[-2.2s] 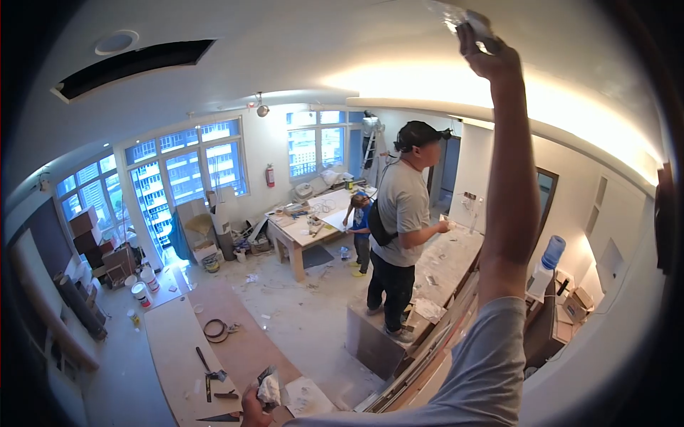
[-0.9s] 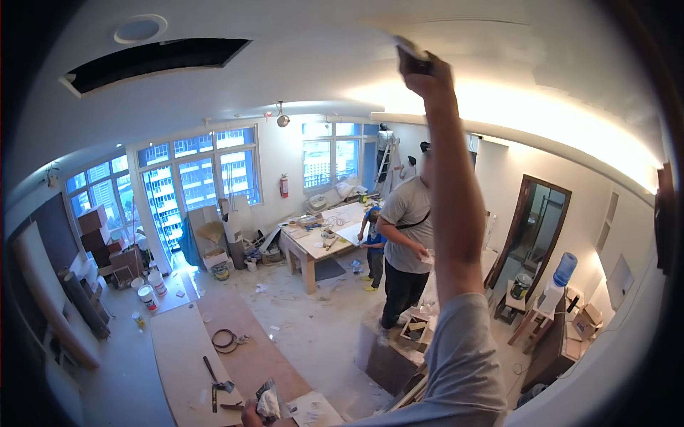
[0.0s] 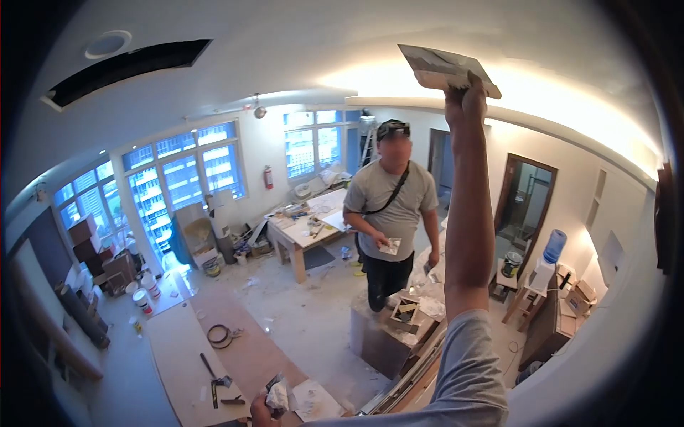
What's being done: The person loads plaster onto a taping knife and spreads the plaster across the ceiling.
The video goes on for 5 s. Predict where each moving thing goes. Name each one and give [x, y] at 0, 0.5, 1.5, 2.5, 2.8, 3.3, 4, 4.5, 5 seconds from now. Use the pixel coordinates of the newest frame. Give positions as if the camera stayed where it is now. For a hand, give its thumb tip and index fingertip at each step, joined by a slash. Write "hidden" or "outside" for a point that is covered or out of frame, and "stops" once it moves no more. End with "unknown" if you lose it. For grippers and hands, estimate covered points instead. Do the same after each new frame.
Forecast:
wide taping knife with wooden grip: [449, 69] [347, 53] [394, 32] [295, 67] [281, 55] [374, 14] [516, 124] [392, 355] [376, 345]
putty knife loaded with plaster: [277, 394] [239, 393] [252, 386] [247, 392] [232, 391] [247, 388] [308, 378] [342, 343] [340, 352]
left hand: [263, 393]/[268, 389] [227, 394]/[235, 399] [245, 388]/[250, 384] [234, 391]/[241, 387] [219, 391]/[227, 385] [234, 388]/[240, 385] [293, 375]/[299, 372] [327, 346]/[331, 340] [325, 356]/[329, 350]
right hand: [473, 72]/[467, 67] [338, 50]/[359, 49] [416, 34]/[399, 28] [314, 60]/[309, 59] [296, 49]/[289, 48] [392, 22]/[374, 15] [513, 145]/[524, 125] [391, 365]/[394, 352] [387, 362]/[386, 351]

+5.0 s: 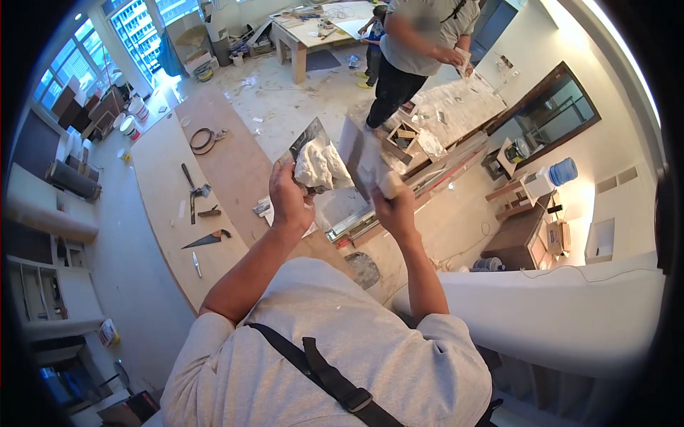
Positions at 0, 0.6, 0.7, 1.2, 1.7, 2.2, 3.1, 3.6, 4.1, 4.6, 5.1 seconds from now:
wide taping knife with wooden grip: [367, 160] [347, 186] [352, 190] [315, 185] [292, 215] [282, 221] [295, 204] [300, 182] [326, 208] hidden hidden
putty knife loaded with plaster: [315, 158] [308, 161] [305, 163] [293, 196] [273, 196] [263, 183] [266, 193] [264, 191] [270, 191] [296, 193] [320, 207]
left hand: [292, 161]/[300, 153] [302, 174]/[297, 163] [291, 169]/[294, 161] [286, 172]/[289, 177] [279, 182]/[279, 192] [266, 176]/[261, 179] [248, 197]/[255, 189] [259, 207]/[254, 199] [244, 196]/[253, 188] [273, 189]/[284, 184] [296, 197]/[305, 193]
right hand: [375, 190]/[377, 173] [358, 200]/[351, 177] [366, 207]/[356, 184] [337, 197]/[325, 182] [299, 212]/[296, 208] [293, 218]/[287, 208] [307, 212]/[294, 194] [303, 202]/[304, 187] [325, 221]/[327, 208] [366, 234]/[372, 228] [366, 241]/[373, 237]

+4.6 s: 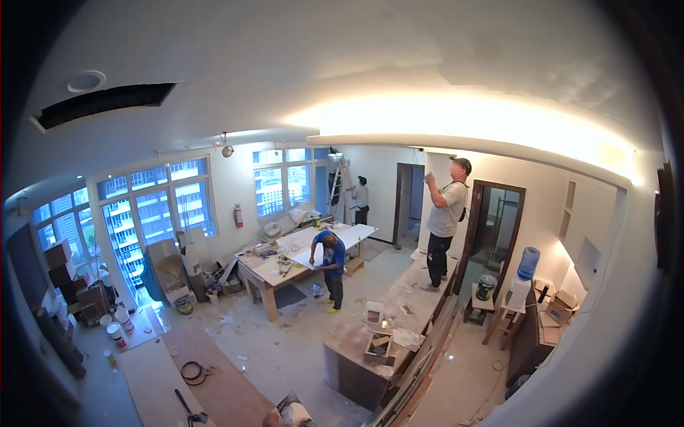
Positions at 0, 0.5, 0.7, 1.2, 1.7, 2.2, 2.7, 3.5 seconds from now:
wide taping knife with wooden grip: hidden hidden hidden hidden hidden outside [347, 418] [328, 419]
putty knife loaded with plaster: [293, 411] [315, 418] [305, 420] [287, 421] [288, 422] [291, 424] [307, 412] [307, 415]
left hand: [274, 410]/[281, 406] [293, 414]/[300, 410] [287, 416]/[293, 413] [269, 420]/[273, 417] [270, 421]/[275, 418] [274, 424]/[278, 420] [286, 407]/[294, 407] [262, 418]/[277, 421]
right hand: outside/[371, 424] outside outside outside outside outside [362, 404]/[350, 408] [326, 395]/[312, 402]

